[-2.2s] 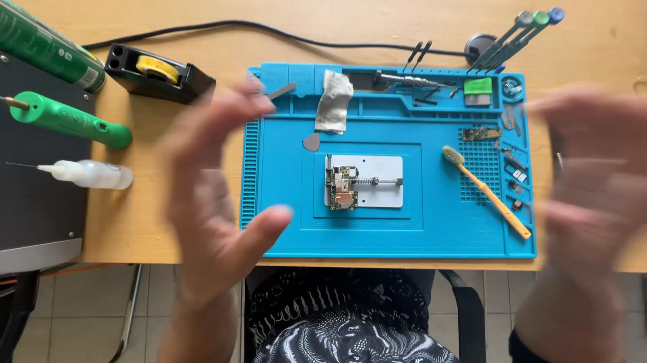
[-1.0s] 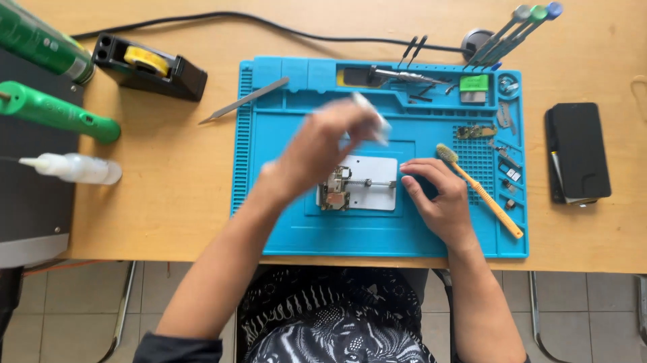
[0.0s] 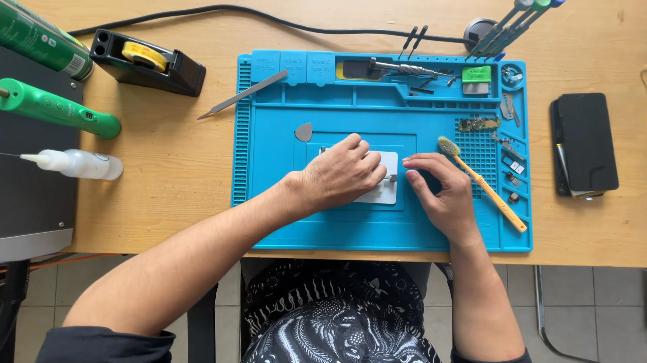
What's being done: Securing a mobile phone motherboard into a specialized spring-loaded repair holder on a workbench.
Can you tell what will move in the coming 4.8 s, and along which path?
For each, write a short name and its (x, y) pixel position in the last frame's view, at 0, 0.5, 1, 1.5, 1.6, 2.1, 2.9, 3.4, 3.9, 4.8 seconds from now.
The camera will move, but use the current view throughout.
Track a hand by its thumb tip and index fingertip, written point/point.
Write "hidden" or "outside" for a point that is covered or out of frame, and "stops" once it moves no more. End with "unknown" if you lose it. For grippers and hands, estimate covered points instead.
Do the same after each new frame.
stained white cloth: (393, 168) (385, 160) (276, 128) stops
phone motherboard with copper shield: hidden hidden (332, 184) (340, 181) (331, 177) (331, 204) (338, 180) (331, 168) (325, 161) (324, 160)
metal spring-loaded board holder: (372, 184) (372, 184) (354, 179) (356, 176) (355, 176) (354, 177) (354, 177) (349, 175) stops
left hand: (371, 171)/(364, 175) (384, 151)/(373, 154) (335, 216)/(334, 149) (344, 208)/(342, 157) (335, 205)/(333, 153) (348, 231)/(340, 161) (336, 190)/(340, 190) (318, 184)/(318, 156) stops
right hand: (410, 170)/(402, 162) (413, 167)/(405, 161) (366, 179)/(367, 158) (372, 181)/(367, 162) (376, 173)/(371, 156) (345, 212)/(341, 201) (343, 201)/(354, 154) (343, 191)/(344, 137) (342, 187)/(338, 128) (342, 187)/(339, 126)

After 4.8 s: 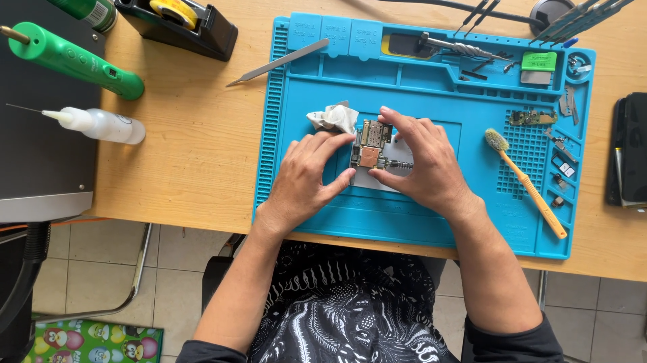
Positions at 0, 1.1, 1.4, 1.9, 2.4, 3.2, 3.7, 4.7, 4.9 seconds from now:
left hand: (354, 170)/(356, 134) (365, 174)/(369, 120) (366, 173)/(370, 119) (364, 173)/(371, 121) (361, 175)/(371, 124) (362, 176)/(371, 123) (361, 176)/(370, 124) (361, 180)/(374, 127) (364, 181)/(373, 129)
right hand: (375, 173)/(383, 107) (396, 169)/(399, 156) (392, 165)/(396, 158) (393, 164)/(396, 158) (392, 165)/(395, 158) (391, 165)/(396, 158) (390, 167)/(394, 154) (388, 171)/(393, 136) (388, 171)/(393, 136)

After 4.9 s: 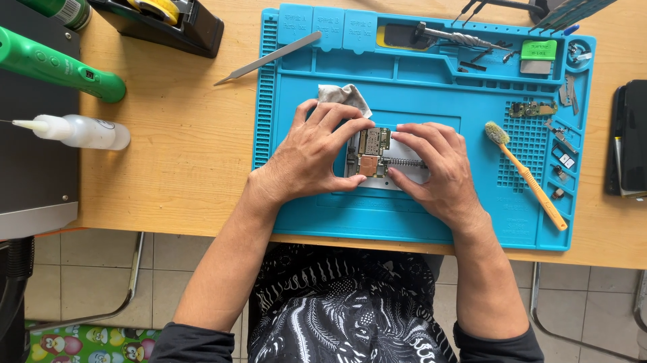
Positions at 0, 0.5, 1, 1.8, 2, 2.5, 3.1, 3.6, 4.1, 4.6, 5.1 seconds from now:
left hand: (362, 179)/(371, 125) (365, 179)/(374, 127) (365, 179)/(378, 126) (345, 166)/(346, 164) (357, 192)/(350, 164) (362, 189)/(358, 140) (360, 181)/(358, 147) (361, 180)/(360, 140) (373, 197)/(370, 123) (370, 182)/(373, 125) (366, 181)/(366, 126)
right hand: (386, 168)/(391, 133) (384, 182)/(396, 122) (378, 181)/(391, 124) (380, 179)/(392, 124) (379, 180)/(391, 126) (379, 181)/(391, 126) (380, 179)/(391, 126) (379, 180)/(392, 125) (378, 180)/(390, 123) (441, 171)/(442, 157) (421, 165)/(420, 158)

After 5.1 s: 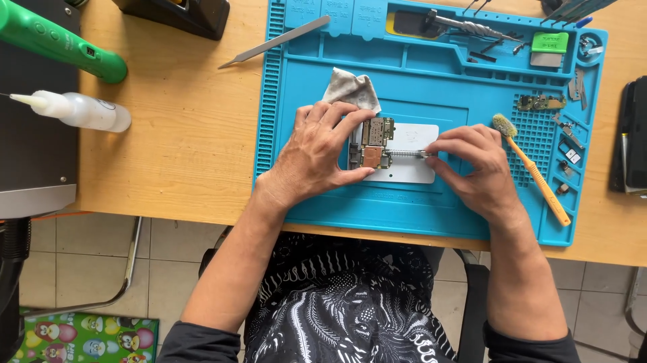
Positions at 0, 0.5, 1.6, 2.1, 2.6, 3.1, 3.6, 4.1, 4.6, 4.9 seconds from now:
right hand: (426, 157)/(426, 149) (427, 154)/(424, 150) (425, 157)/(420, 148) (425, 155)/(422, 145) (387, 160)/(386, 143) (384, 154)/(386, 145) (388, 155)/(386, 144) (428, 160)/(428, 151) (423, 157)/(415, 149) (424, 157)/(415, 146)

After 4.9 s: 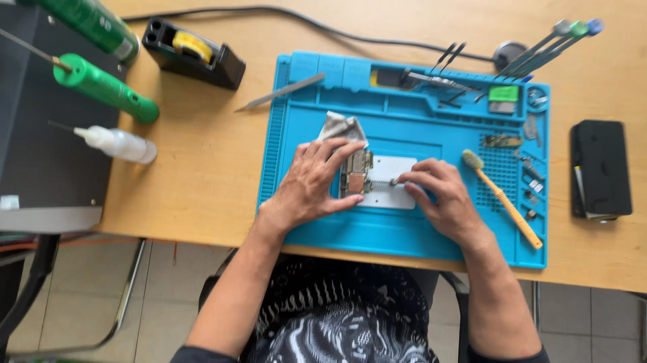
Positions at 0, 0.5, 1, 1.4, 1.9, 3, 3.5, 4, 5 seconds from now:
phone motherboard with copper shield: (357, 172) (357, 173) (358, 174) (365, 183) (360, 178) (358, 182) (359, 183) (361, 186) (358, 178)
left hand: (360, 201)/(363, 142) (357, 187)/(357, 148) (358, 212)/(372, 135) (362, 211)/(376, 151) (356, 200)/(372, 151) (358, 203)/(377, 156) (358, 202)/(376, 156) (363, 210)/(378, 151) (340, 190)/(339, 173)
right hand: (405, 186)/(398, 177) (407, 189)/(395, 181) (392, 198)/(394, 178) (377, 196)/(380, 186) (376, 183)/(374, 180) (377, 192)/(379, 185) (376, 192)/(377, 180) (370, 213)/(376, 172) (368, 207)/(370, 167)

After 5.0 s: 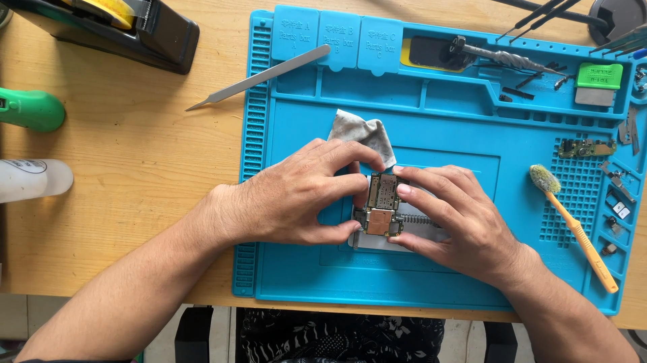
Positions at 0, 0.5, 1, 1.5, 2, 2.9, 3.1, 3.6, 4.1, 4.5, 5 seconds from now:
phone motherboard with copper shield: (381, 207) (383, 207) (383, 206) (380, 210) (382, 214) (383, 214) (384, 215) (384, 219) (383, 221) stops
left hand: (356, 227)/(354, 205) (357, 231)/(360, 217) (357, 225)/(361, 219) (367, 245)/(379, 196) (371, 248)/(395, 185) (373, 245)/(396, 191) (374, 249)/(399, 191) (362, 213)/(361, 201) (367, 189)/(359, 196) (361, 186)/(354, 189) (364, 230)/(360, 215)
right hand: (392, 238)/(400, 191) (391, 239)/(401, 191) (391, 239)/(401, 190) (389, 243)/(398, 194) (390, 246)/(401, 194) (390, 243)/(399, 196) (385, 248)/(403, 193) (383, 251)/(396, 200) (383, 258)/(397, 214) stops

